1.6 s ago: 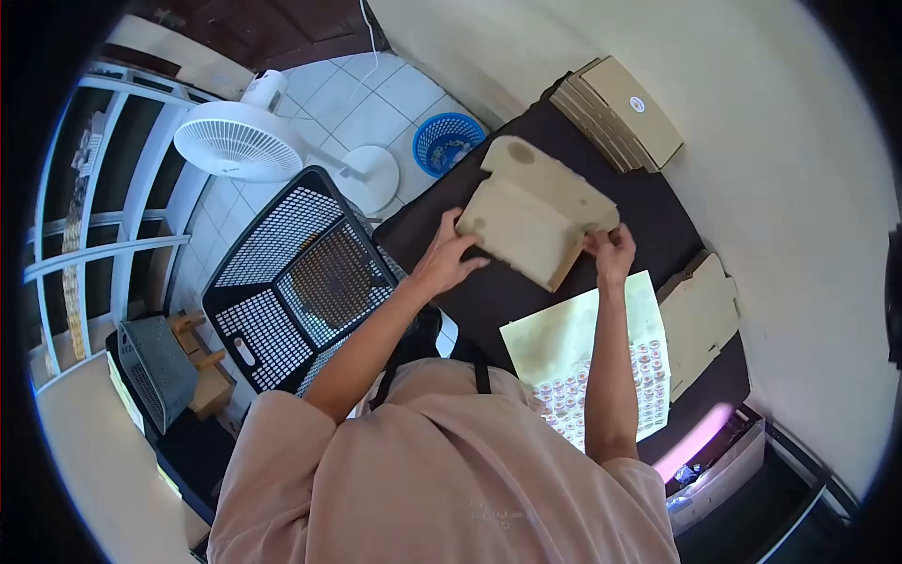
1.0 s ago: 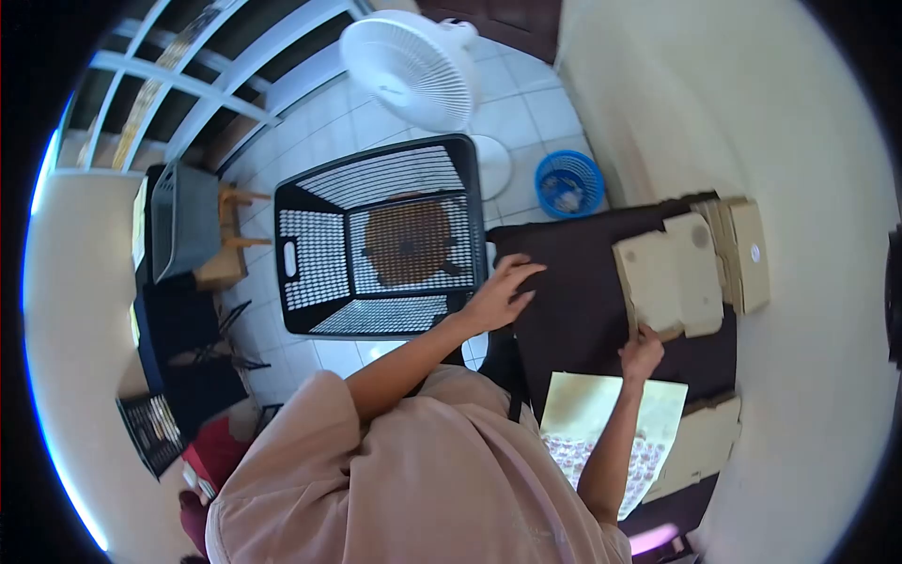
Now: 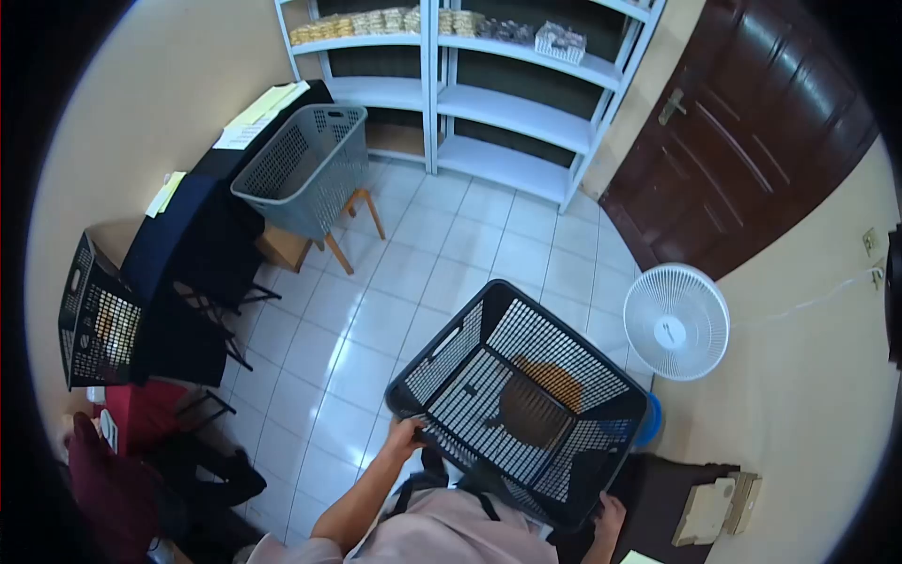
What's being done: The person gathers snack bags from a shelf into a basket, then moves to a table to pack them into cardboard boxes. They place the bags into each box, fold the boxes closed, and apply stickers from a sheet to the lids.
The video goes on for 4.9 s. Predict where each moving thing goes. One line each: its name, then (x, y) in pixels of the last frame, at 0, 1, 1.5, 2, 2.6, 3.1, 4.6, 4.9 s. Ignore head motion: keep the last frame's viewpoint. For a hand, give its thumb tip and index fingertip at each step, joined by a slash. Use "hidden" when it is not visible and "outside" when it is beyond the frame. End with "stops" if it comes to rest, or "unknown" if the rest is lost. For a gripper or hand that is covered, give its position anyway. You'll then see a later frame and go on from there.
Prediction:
large black plastic basket: (517, 405) (478, 174) (488, 128) (504, 120) (498, 106) (509, 104) stops
small white plastic basket: (560, 48) (560, 48) (560, 48) (562, 47) (554, 70) (514, 97) (487, 102) (491, 94)
pile of dark snack bags: (561, 38) (561, 38) (561, 38) (561, 38) (550, 57) (511, 87) (476, 102) (480, 96)
left hand: (422, 425)/(419, 407) (418, 175)/(419, 175) (448, 116)/(452, 117) (470, 106)/(469, 107) (481, 90)/(473, 94) stops
right hand: (602, 494)/(601, 499) (558, 187)/(567, 189) (559, 46)/(561, 65) (563, 46)/(564, 58) (581, 67)/(580, 74) (540, 95)/(538, 99) (513, 112)/(521, 95) (511, 102)/(520, 89)

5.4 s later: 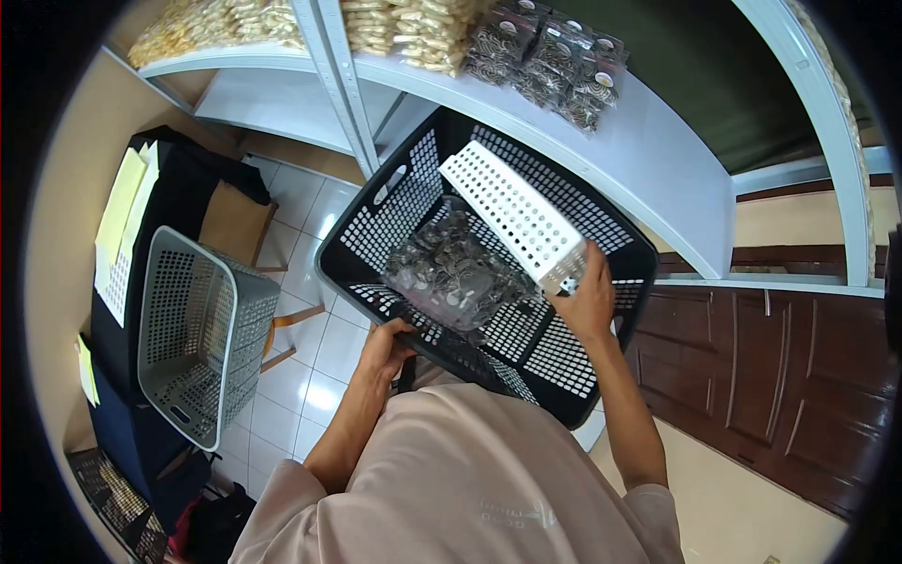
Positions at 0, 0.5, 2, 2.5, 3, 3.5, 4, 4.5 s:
large black plastic basket: (488, 268) (471, 265) (501, 275) (497, 257) (495, 255) (491, 252) (497, 236) (495, 223)
small white plastic basket: (514, 219) (534, 299) (540, 277) (694, 190) (700, 182) (714, 191) stops
stack of dark snack bags: (591, 96) (591, 96) (591, 96) (591, 96) (591, 96) (591, 96) (591, 96) (591, 129)
left hand: (410, 327)/(407, 304) (397, 332)/(385, 307) (419, 350)/(402, 319) (417, 341)/(399, 321) (412, 341)/(414, 334) (410, 331)/(404, 315) (419, 303)/(409, 285) (421, 283)/(414, 270)
right hand: (549, 286)/(590, 239) (576, 275)/(569, 242) (585, 224)/(573, 206) (745, 240)/(743, 236) (737, 229)/(733, 234) (695, 108)/(694, 111) (596, 27)/(605, 36) (601, 68)/(603, 76)

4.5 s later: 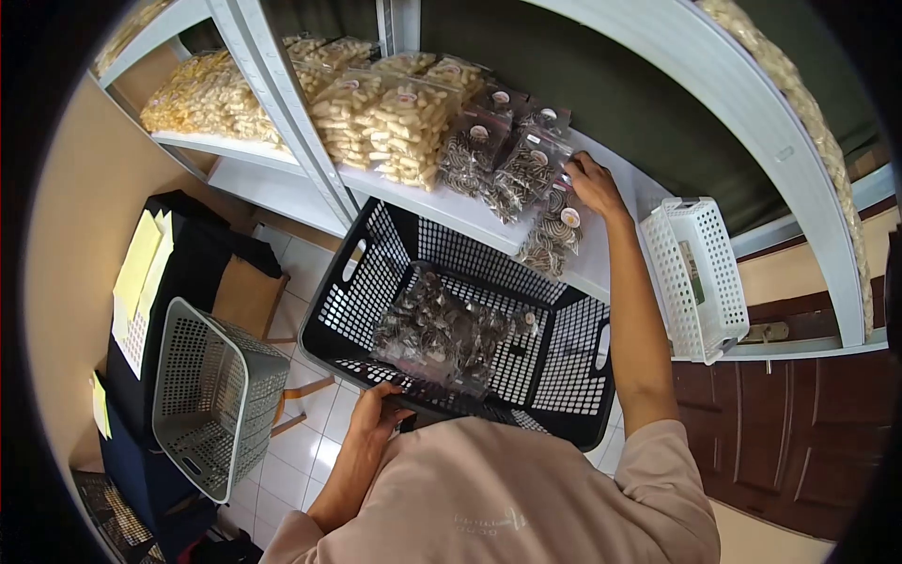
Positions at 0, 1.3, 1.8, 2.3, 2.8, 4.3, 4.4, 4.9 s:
large black plastic basket: (462, 331) (473, 320) (472, 311) (462, 303) (461, 303) (454, 299) stops
stack of dark snack bags: (551, 237) (526, 250) hidden hidden hidden hidden hidden hidden
stack of dark snack bags: (521, 179) (502, 206) hidden hidden hidden hidden hidden hidden
stack of dark snack bags: (468, 157) (468, 157) (468, 157) (462, 157) (481, 252) hidden hidden hidden
bunch of dark snack bags: (523, 111) (523, 111) (523, 111) (523, 111) (523, 111) (496, 197) (481, 217) (442, 273)
left hand: (396, 390)/(392, 374) (416, 367)/(416, 352) (416, 354)/(406, 331) (416, 346)/(402, 322) (411, 337)/(404, 319) stops
right hand: (567, 160)/(572, 162) (509, 193)/(516, 178) (513, 229)/(524, 231) (458, 141)/(479, 134) (482, 262)/(508, 225) (466, 194)/(496, 155) (455, 213)/(486, 174) (422, 318)/(431, 285)

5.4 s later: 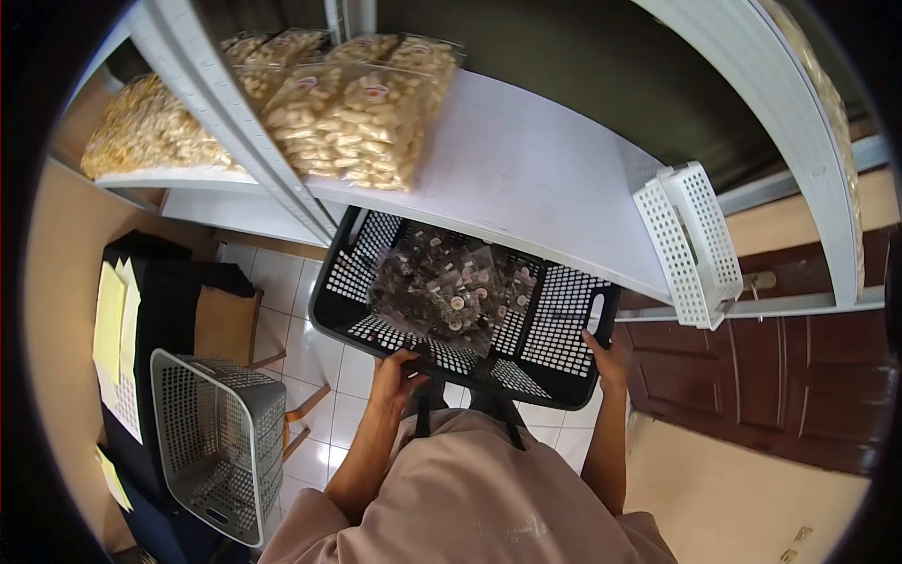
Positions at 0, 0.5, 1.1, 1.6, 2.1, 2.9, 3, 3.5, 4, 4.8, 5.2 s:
large black plastic basket: (462, 303) (475, 338) (508, 400) (523, 441) (541, 454) (546, 441) stops
small clear snack bag: hidden hidden hidden hidden hidden hidden hidden hidden (545, 450) (609, 532) (612, 528)
left hand: (410, 356)/(413, 343) (399, 408)/(405, 398) (434, 450)/(438, 442) (473, 460)/(475, 455) (508, 469)/(508, 466) (516, 471)/(514, 468) (516, 477)/(514, 475) (512, 479)/(498, 473) (501, 502)/(492, 501) (605, 521)/(605, 520) (611, 519)/(610, 518)
right hand: (585, 332)/(597, 328) (569, 414)/(574, 395) (555, 480)/(559, 469) (541, 511)/(548, 502) (547, 510)/(553, 504) (561, 488)/(562, 487) (565, 486)/(565, 485) (572, 476)/(575, 474) (540, 442)/(541, 440) (607, 526)/(609, 523) (601, 525)/(605, 520)

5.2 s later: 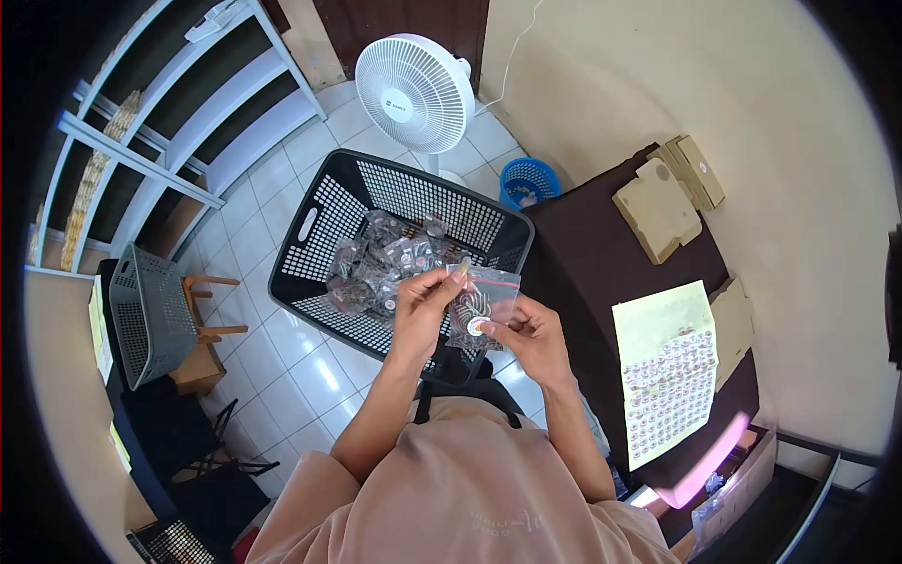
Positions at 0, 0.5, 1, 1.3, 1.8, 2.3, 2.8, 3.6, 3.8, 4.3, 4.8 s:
small clear snack bag: (481, 305) (489, 305) (596, 220) (656, 205) (635, 200) stops
small clear snack bag: hidden hidden hidden hidden hidden hidden hidden (477, 253) (495, 245) (536, 233) (648, 232)
small clear snack bag: hidden hidden hidden hidden hidden hidden hidden (439, 239) (437, 277) (521, 204) (570, 215)
left hand: (460, 274)/(470, 280) (482, 289)/(485, 291) (568, 208)/(571, 212) (609, 221)/(604, 211) (483, 286)/(479, 288) (392, 305)/(389, 292) (385, 290)/(386, 289) (447, 228)/(440, 235) (431, 261)/(426, 271) (535, 213)/(537, 213) (582, 211)/(575, 211)
right hand: (485, 328)/(486, 306) (498, 297)/(496, 296) (603, 248)/(598, 227) (654, 217)/(647, 211) (634, 198)/(634, 200) (633, 203)/(645, 221) (637, 214)/(639, 223) (488, 247)/(495, 231) (512, 238)/(514, 227) (556, 226)/(554, 207) (661, 218)/(662, 213)

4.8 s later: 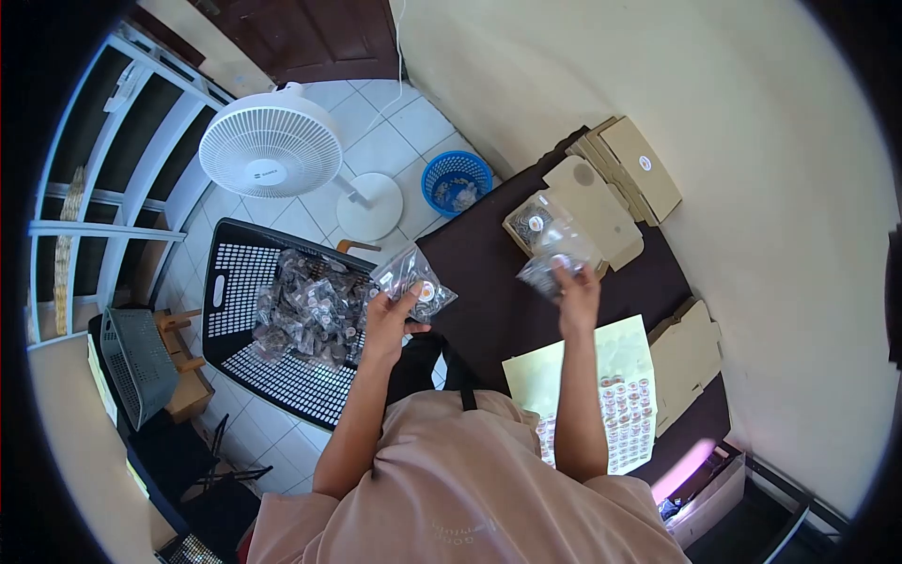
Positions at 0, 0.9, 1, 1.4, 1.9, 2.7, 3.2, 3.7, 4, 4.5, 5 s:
small clear snack bag: (555, 265) (559, 242) stops
small clear snack bag: (414, 285) (468, 265) (480, 273) (519, 279) (587, 275) (581, 264) (572, 271) (572, 271) (572, 271) (572, 271) hidden
small clear snack bag: hidden hidden hidden hidden hidden (360, 356) (360, 356) (360, 355) (347, 344) (413, 297) (559, 258)
left hand: (416, 288)/(417, 281) (473, 273)/(470, 259) (488, 282)/(484, 266) (507, 317)/(504, 304) (450, 328)/(451, 311) (334, 364)/(328, 358) (321, 360)/(312, 347) (319, 360)/(314, 357) (323, 361)/(312, 350) (332, 365)/(321, 352) (334, 371)/(322, 348)
right hand: (557, 262)/(564, 250) (548, 252)/(574, 241) (516, 283)/(513, 268) (519, 303)/(518, 296) (585, 279)/(601, 282) (572, 284)/(597, 284) (328, 351)/(335, 345) (366, 347)/(372, 345) (340, 345)/(340, 342) (442, 290)/(432, 290) (562, 272)/(565, 267)

